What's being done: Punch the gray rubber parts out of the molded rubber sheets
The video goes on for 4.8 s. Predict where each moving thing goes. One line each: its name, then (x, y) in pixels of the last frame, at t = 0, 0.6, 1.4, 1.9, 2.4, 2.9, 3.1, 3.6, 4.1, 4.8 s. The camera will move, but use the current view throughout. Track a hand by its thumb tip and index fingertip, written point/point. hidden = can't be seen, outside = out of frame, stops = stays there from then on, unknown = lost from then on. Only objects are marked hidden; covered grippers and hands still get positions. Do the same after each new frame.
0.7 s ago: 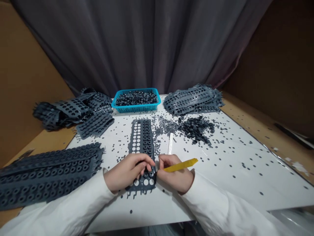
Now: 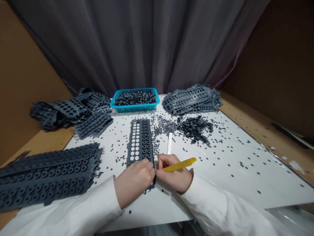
yellow craft knife: (177, 166) (177, 166) (173, 173) (173, 172) (173, 172) (178, 164) (178, 164) (177, 167) stops
left hand: (148, 174)/(149, 178) (147, 157)/(148, 159) (137, 171)/(143, 178) (146, 177)/(149, 177) (145, 169)/(144, 175) (140, 160)/(143, 162) (140, 162)/(147, 166) (150, 170)/(152, 172) (151, 160)/(152, 165) (141, 152)/(143, 157)
right hand: (160, 172)/(164, 172) (159, 172)/(163, 172) (156, 177)/(159, 176) (155, 178)/(159, 176) (156, 177)/(159, 175) (161, 168)/(164, 169) (161, 167)/(164, 167) (160, 170)/(164, 169) (161, 170)/(164, 170) (158, 169)/(160, 168)

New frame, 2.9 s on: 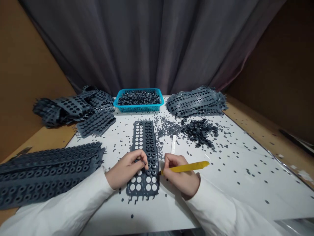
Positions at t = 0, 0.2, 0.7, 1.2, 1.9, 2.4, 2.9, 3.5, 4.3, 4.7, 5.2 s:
yellow craft knife: (184, 168) (184, 168) (182, 171) (182, 172) (181, 171) (181, 173) (188, 174) (180, 174) (161, 177) (176, 175) (185, 170)
small gray rubber ring: hidden hidden hidden hidden hidden hidden hidden hidden hidden (151, 163) (161, 160)
left hand: (144, 163)/(147, 164) (144, 164)/(152, 169) (153, 173)/(155, 175) (156, 163)/(156, 168) (145, 155)/(147, 159) (149, 166)/(150, 160) (149, 168)/(149, 162) (145, 153)/(143, 159) (144, 154)/(144, 164) (130, 191)/(132, 191) (134, 114)/(131, 115)
right hand: (165, 172)/(169, 173) (166, 170)/(169, 171) (164, 174)/(168, 173) (165, 174)/(168, 174) (162, 173)/(165, 172) (161, 173)/(164, 173) (165, 159)/(163, 156) (161, 176)/(166, 176) (147, 160)/(154, 165) (157, 160)/(167, 161) (166, 159)/(180, 164)

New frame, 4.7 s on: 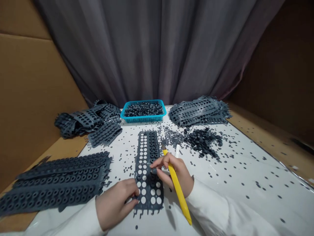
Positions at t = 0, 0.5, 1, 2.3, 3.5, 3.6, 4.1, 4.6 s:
yellow craft knife: (177, 184) (185, 179) (190, 166) (185, 176) (182, 177) (182, 177) (181, 179) (182, 175)
small gray rubber ring: (154, 172) (161, 169) (167, 161) (167, 171) (162, 184) (162, 182) (160, 173) (159, 171)
left hand: (134, 200)/(137, 201) (139, 125)/(136, 126) (138, 107)/(137, 106) (168, 175)/(165, 169) (163, 187)/(161, 181) (161, 183)/(161, 179) (157, 176)/(159, 171) (155, 172)/(157, 166)
right hand: (159, 169)/(168, 170) (167, 168)/(180, 172) (174, 160)/(187, 166) (167, 165)/(178, 165) (162, 180)/(178, 172) (162, 177)/(178, 171) (162, 172)/(173, 166) (162, 166)/(176, 165)

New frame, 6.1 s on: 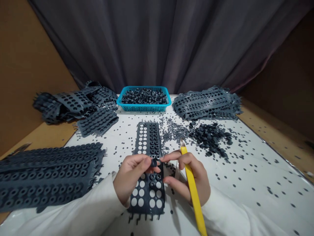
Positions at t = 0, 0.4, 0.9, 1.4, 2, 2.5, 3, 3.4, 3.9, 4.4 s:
yellow craft knife: (193, 189) (188, 190) (188, 189) (205, 175) (188, 168) (188, 169) (185, 172) (188, 173) (195, 186) (195, 187)
small gray rubber ring: (154, 162) (158, 169) (158, 165) (121, 130) stops
left hand: (151, 156)/(157, 167) (157, 163)/(157, 172) (153, 156)/(153, 158) (111, 128)/(112, 121) (153, 190)/(154, 183) (156, 178)/(157, 176) (159, 179)/(163, 177) (160, 178)/(160, 177) (159, 178)/(161, 176) (157, 177)/(157, 182)
right hand: (165, 177)/(183, 174) (162, 178)/(180, 176) (167, 167)/(181, 174) (181, 151)/(172, 146) (171, 162)/(177, 173) (172, 161)/(177, 172) (173, 164)/(177, 176) (171, 166)/(173, 176) (170, 185)/(172, 186) (170, 186)/(171, 186)

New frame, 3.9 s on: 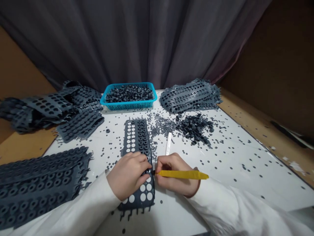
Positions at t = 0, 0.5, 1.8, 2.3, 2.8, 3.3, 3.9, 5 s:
yellow craft knife: (181, 174) (181, 176) (180, 177) (178, 179) (177, 179) (178, 180) (180, 165) (177, 166)
partly punched gray rubber sheet: (136, 159) (138, 160) (137, 161) (138, 160) (138, 160) (138, 161) (138, 162) (141, 164)
left hand: (148, 173)/(151, 171) (146, 172)/(147, 177) (130, 170)/(136, 167) (142, 185)/(148, 182) (135, 183)/(142, 188) (142, 163)/(145, 167) (140, 152)/(144, 155) (149, 157)/(151, 162)
right hand: (159, 178)/(160, 178) (158, 178)/(159, 178) (155, 185)/(157, 185) (155, 188)/(155, 186) (157, 188)/(156, 186) (155, 187)/(156, 185) (159, 171)/(160, 171) (159, 172)/(159, 171)

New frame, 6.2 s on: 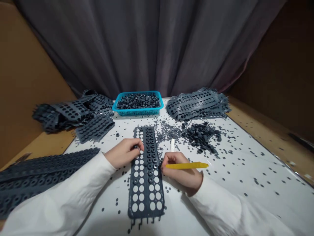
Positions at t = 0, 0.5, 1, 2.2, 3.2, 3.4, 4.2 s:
left hand: (138, 152)/(144, 153) (146, 165)/(147, 162) (137, 154)/(138, 152) (151, 156)/(154, 154) (153, 168)/(154, 169) (153, 166)/(155, 168) (154, 151)/(156, 157)

